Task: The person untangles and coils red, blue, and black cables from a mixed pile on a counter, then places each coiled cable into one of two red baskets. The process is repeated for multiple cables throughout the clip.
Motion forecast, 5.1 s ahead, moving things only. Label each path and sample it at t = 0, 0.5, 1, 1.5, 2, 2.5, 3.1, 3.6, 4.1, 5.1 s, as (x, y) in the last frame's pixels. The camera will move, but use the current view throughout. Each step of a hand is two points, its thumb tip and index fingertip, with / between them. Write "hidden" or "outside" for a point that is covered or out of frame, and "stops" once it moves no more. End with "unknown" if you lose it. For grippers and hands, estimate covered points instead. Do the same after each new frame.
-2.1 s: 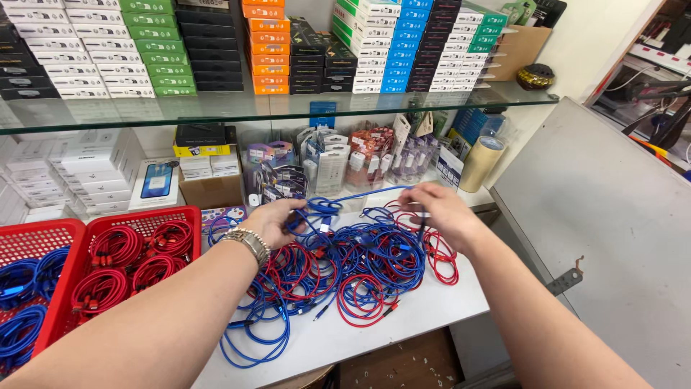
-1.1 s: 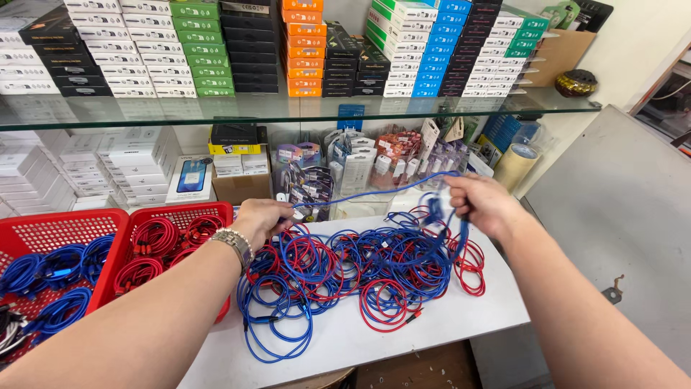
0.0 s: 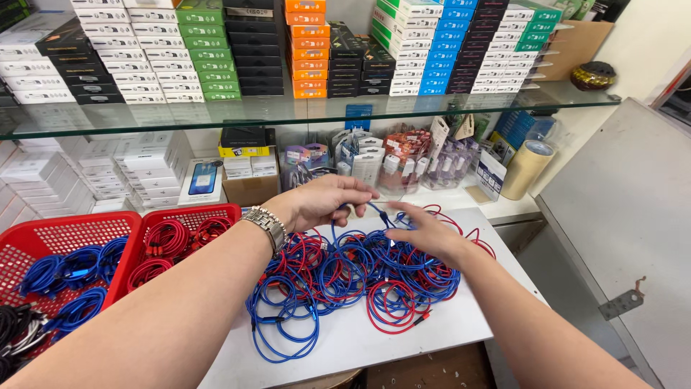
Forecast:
blue charging cable: (378, 214) (343, 197) (329, 172) (353, 192) (386, 202) (388, 225) (372, 220) (385, 197) (393, 206) (345, 213)
left hand: (367, 198)/(376, 199) (342, 174)/(351, 196) (295, 133)/(309, 150) (382, 220)/(380, 218) (346, 196)/(349, 202) (330, 181)/(333, 187) (333, 168)/(345, 184) (284, 153)/(295, 169) (384, 191)/(378, 213) (376, 147)/(384, 158)
right hand: (395, 236)/(396, 213) (349, 205)/(341, 204) (353, 247)/(356, 259) (374, 182)/(363, 203) (412, 213)/(407, 221) (474, 289)/(474, 295) (489, 283)/(500, 283) (449, 219)/(437, 236) (391, 202)/(385, 209) (345, 249)/(328, 262)

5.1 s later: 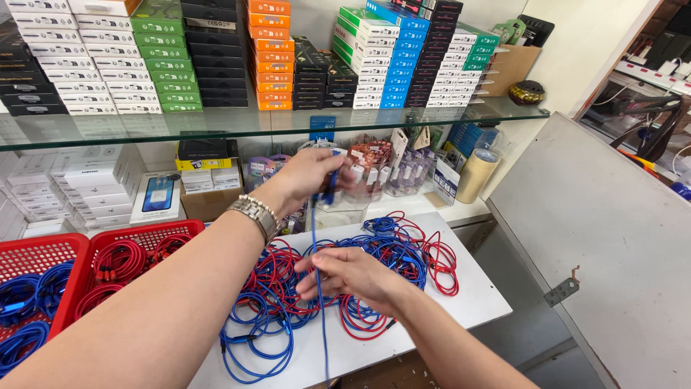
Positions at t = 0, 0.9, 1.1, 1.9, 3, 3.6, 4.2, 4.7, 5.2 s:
blue charging cable: (316, 221) (371, 199) (332, 222) (360, 198) (353, 225) (302, 163) (335, 228) (321, 165) (364, 195)
left hand: (342, 157)/(351, 167) (377, 156)/(394, 162) (356, 178)/(366, 189) (351, 169)/(345, 184) (359, 202)/(355, 221) (284, 120)/(295, 120) (339, 195)/(338, 219) (337, 162)/(341, 174) (355, 156)/(359, 173)
right hand: (318, 257)/(302, 271) (370, 231)/(354, 238) (343, 253)/(328, 263) (443, 195)/(441, 204) (421, 225)/(411, 229) (396, 271)/(387, 279) (432, 239)/(436, 240) (342, 256)/(336, 272) (384, 198)/(372, 200)

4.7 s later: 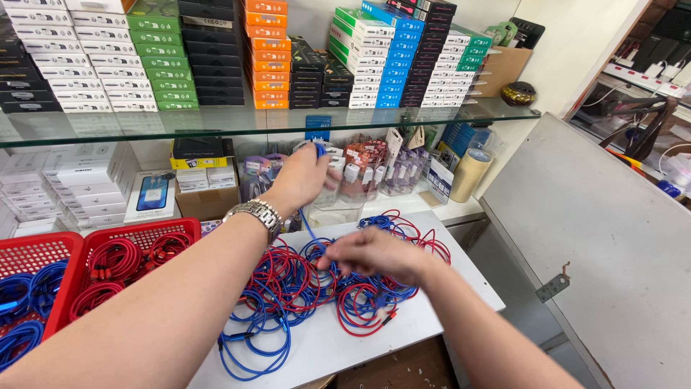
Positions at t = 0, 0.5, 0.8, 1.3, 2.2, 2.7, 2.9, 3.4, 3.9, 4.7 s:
blue charging cable: (315, 162) (358, 191) (356, 193) (350, 187) (355, 187) (360, 195) (363, 200) (354, 209) (298, 219) (12, 298)
left hand: (330, 159)/(335, 171) (349, 152)/(353, 169) (342, 154)/(349, 165) (339, 176)/(343, 186) (356, 188)/(350, 193) (358, 192)/(350, 186) (364, 200)/(358, 190) (362, 213)/(362, 207) (293, 206)/(283, 205) outside
right hand: (336, 252)/(330, 267) (378, 194)/(365, 196) (374, 192)/(362, 195) (374, 207)/(363, 208) (362, 196)/(366, 195) (360, 207)/(356, 208) (364, 215)/(357, 217) (373, 191)/(369, 204) (306, 212)/(301, 208) (44, 282)/(40, 272)

